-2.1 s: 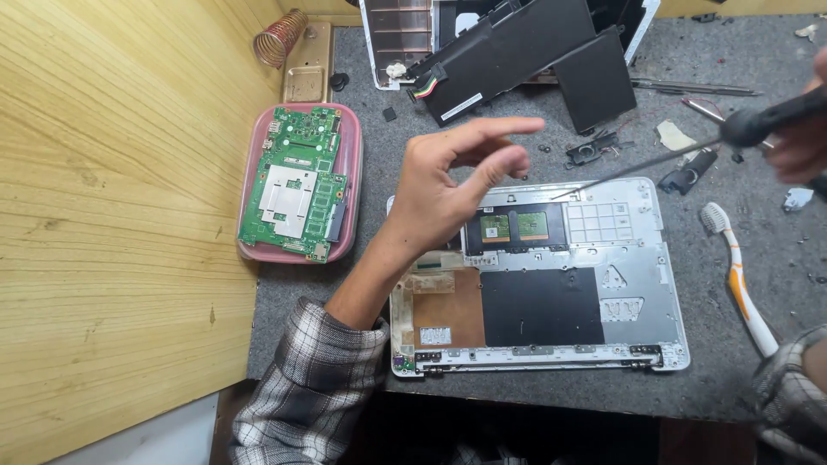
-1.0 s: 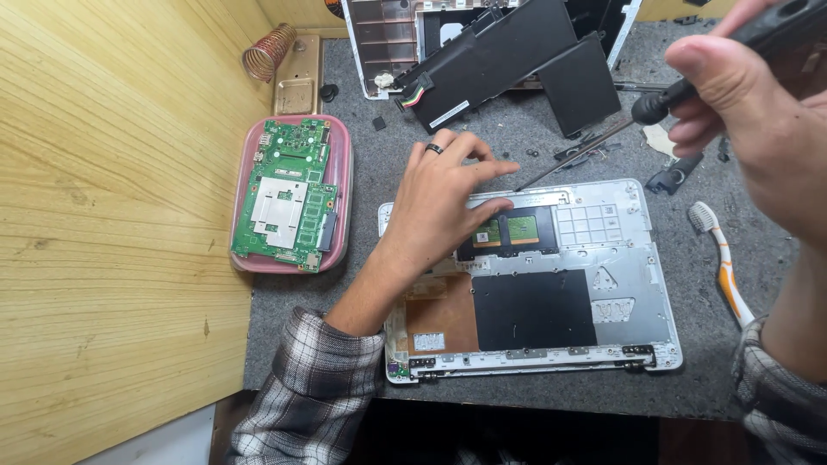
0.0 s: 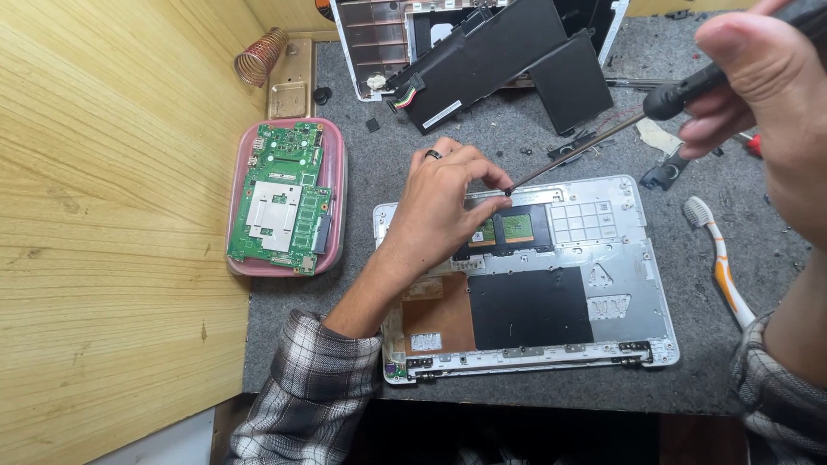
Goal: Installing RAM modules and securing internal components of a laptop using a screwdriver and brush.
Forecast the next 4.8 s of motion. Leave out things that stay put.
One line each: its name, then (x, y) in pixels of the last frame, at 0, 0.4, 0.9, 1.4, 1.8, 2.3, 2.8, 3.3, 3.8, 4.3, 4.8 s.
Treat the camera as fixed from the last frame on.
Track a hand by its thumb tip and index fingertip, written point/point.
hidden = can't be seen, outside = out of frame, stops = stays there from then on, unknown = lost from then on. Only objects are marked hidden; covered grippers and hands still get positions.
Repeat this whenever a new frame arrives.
black-handled screwdriver: (660, 103) (659, 104) (657, 105) (654, 138) (645, 159) (649, 165) (680, 167) (688, 166) (694, 166) (686, 167) (692, 163)
tiny black screw: (508, 192) (505, 190) (503, 190) (533, 223) (552, 239) (557, 246) hidden hidden hidden hidden hidden
left hand: (513, 204)/(509, 192) (511, 199)/(506, 190) (500, 194)/(501, 192) (539, 234)/(530, 223) (551, 257)/(546, 243) (549, 252)/(545, 248) (522, 245)/(520, 253) (522, 240)/(513, 256) (536, 246)/(527, 248) (545, 231)/(531, 249) (555, 250)/(541, 249)
right hand: (719, 26)/(718, 44) (712, 31)/(713, 44) (708, 31)/(705, 53) (670, 77)/(681, 89) (634, 106)/(675, 105) (626, 113)/(674, 123) (688, 122)/(690, 134) (688, 123)/(698, 143) (690, 118)/(717, 128) (673, 118)/(706, 132) (694, 110)/(707, 126)

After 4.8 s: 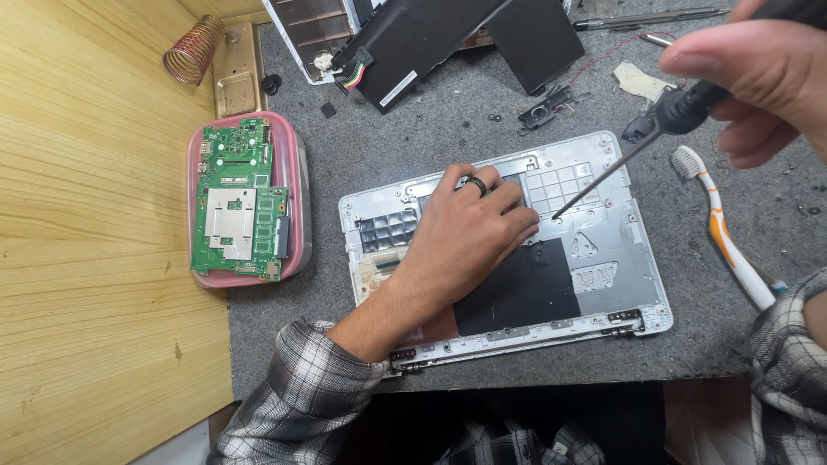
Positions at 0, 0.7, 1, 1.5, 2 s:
black-handled screwdriver: (676, 112) (681, 112) (682, 114) (682, 113) (637, 133)
left hand: (534, 225)/(519, 225) (515, 216)/(500, 233) (523, 227)/(505, 234) (509, 232)/(504, 231) (525, 232)/(523, 226)
right hand: (673, 50)/(692, 66) (678, 51)/(695, 66) (671, 52)/(698, 70) (673, 55)/(692, 75) (629, 87)/(611, 95)

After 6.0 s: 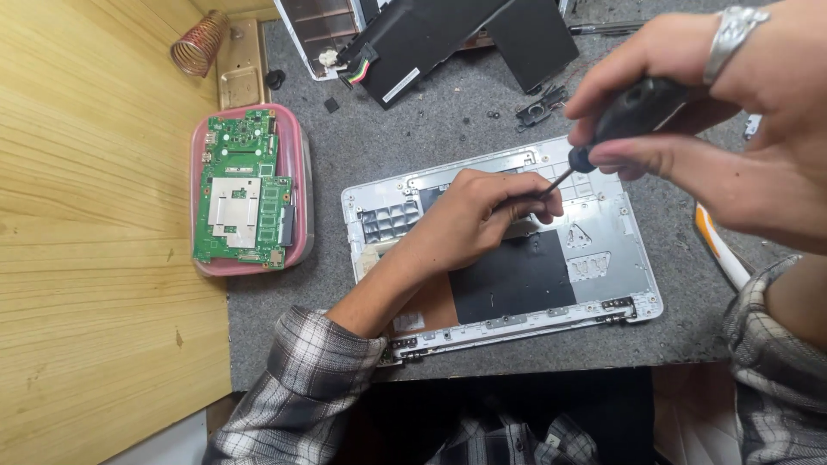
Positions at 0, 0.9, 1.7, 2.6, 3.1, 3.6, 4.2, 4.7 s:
black-handled screwdriver: (583, 158) (598, 113) (535, 65) (565, 59) (573, 66) (610, 62) stops
left hand: (539, 208)/(554, 214) (515, 179)/(527, 118) (441, 141)/(443, 128) (467, 160)/(451, 145) (451, 179)/(448, 179) (434, 240)/(432, 239) (441, 236)/(433, 231) (440, 238)/(430, 231)
right hand: (577, 146)/(580, 104) (637, 68)/(643, 81) (544, 25)/(559, 27) (586, 8)/(603, 9) (596, 17)/(609, 21) (640, 10)/(641, 49) (646, 7)/(647, 44) (636, 13)/(640, 45)

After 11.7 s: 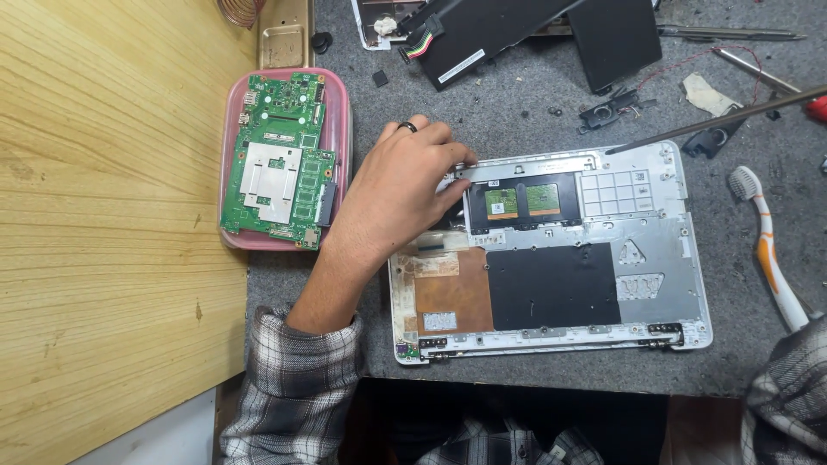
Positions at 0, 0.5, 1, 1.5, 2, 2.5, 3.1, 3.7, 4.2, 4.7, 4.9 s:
black-handled screwdriver: hidden hidden outside (794, 277) stops
orange and white toothbrush: (766, 248) (766, 248) (766, 248) (766, 248) outside (636, 163) (600, 166) (607, 167) (568, 215) (578, 209) (618, 206)
left hand: (469, 182)/(470, 164) (469, 184)/(467, 168) (478, 180)/(477, 168) (457, 162)/(471, 160) (454, 178)/(471, 154) (453, 204)/(471, 156) (454, 204)/(466, 170) (454, 202)/(463, 170) (459, 205)/(450, 186) (456, 204)/(451, 183) (457, 204)/(455, 180)

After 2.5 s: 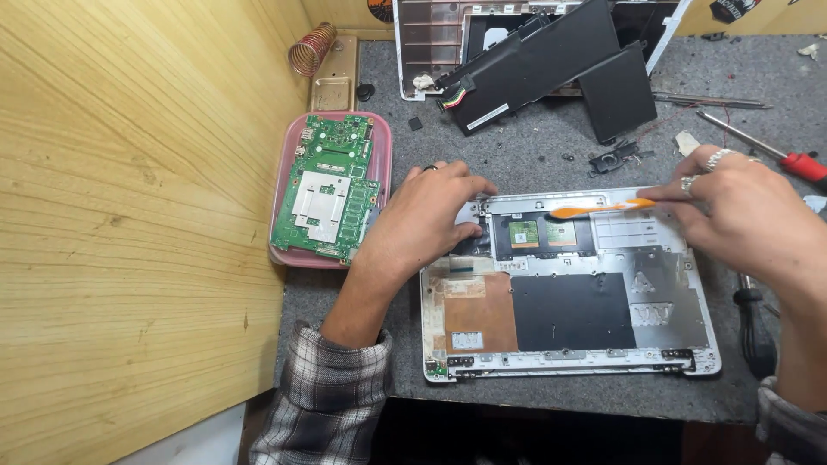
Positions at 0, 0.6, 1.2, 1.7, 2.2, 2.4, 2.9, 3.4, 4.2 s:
orange and white toothbrush: (640, 203) (608, 205) (614, 206) (581, 246) (590, 242) (625, 241) (630, 230) (586, 248) (621, 233)
left hand: (478, 233)/(495, 191) (478, 233)/(490, 203) (478, 232)/(487, 204) (483, 235)/(475, 217) (480, 234)/(477, 215) (481, 233)/(480, 211) stops
right hand: (664, 207)/(648, 196) (616, 214)/(612, 201) (626, 214)/(632, 203) (588, 251)/(585, 244) (600, 249)/(595, 240) (636, 240)/(630, 235) (642, 236)/(640, 225) (593, 255)/(589, 246) (639, 236)/(635, 226)

